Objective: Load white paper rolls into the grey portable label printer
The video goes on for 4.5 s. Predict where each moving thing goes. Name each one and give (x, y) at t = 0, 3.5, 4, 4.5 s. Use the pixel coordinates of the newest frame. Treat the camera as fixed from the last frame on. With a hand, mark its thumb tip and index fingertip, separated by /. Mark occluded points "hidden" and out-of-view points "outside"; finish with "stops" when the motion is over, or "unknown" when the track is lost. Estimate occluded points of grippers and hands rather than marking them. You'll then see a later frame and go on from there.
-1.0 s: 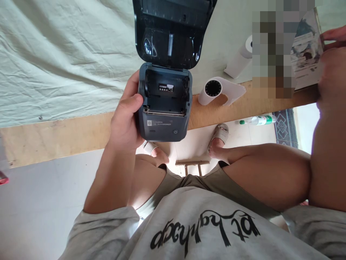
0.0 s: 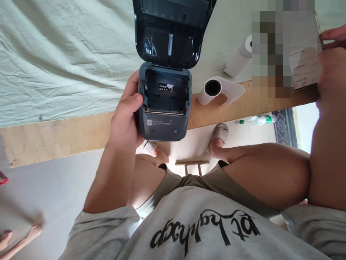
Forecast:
thick white paper roll with small core: (240, 58) hidden hidden (187, 64)

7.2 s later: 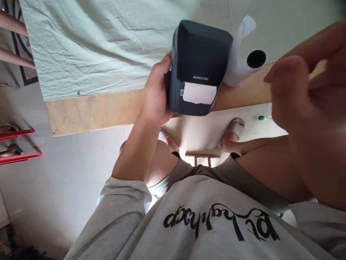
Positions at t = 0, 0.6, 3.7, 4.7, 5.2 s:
thin white paper roll with wide black core: (246, 66) (246, 66) hidden (250, 73) (275, 48)
left hand: (174, 63)/(193, 66) (172, 52)/(190, 68) (175, 51)/(196, 60) (177, 56)/(196, 59) (178, 52)/(196, 60)
right hand: (269, 80)/(267, 73) (218, 95)/(223, 55) unknown

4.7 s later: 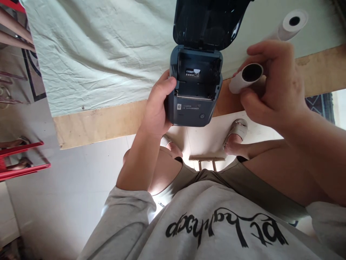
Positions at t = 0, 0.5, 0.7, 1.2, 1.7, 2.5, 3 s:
thin white paper roll with wide black core: (246, 78) (267, 56) (236, 57) (196, 73) (192, 87) hidden hidden
left hand: (172, 72)/(190, 73) (172, 69)/(190, 74) (175, 71)/(190, 77) (173, 77)/(186, 77) (182, 91)/(184, 70) (190, 110)/(174, 53) (187, 85)/(190, 72)
right hand: (248, 93)/(246, 53) (267, 76)/(281, 29) (252, 72)/(247, 22) (214, 85)/(208, 77) (198, 122)/(193, 99) (265, 47)/(256, 21) (210, 98)/(213, 56)

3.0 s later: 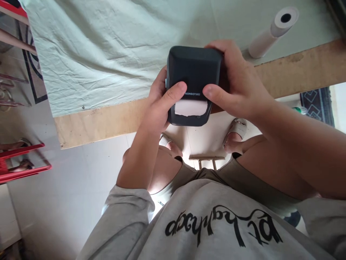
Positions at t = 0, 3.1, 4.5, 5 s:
thick white paper roll with small core: (274, 32) hidden (284, 25) (241, 49)
thin white paper roll with wide black core: hidden (246, 61) (237, 67) (237, 67)
left hand: (182, 81)/(186, 68) (175, 74)/(187, 74) stops
right hand: (205, 93)/(208, 53) (237, 89)/(243, 47) (266, 55)/(281, 5) unknown

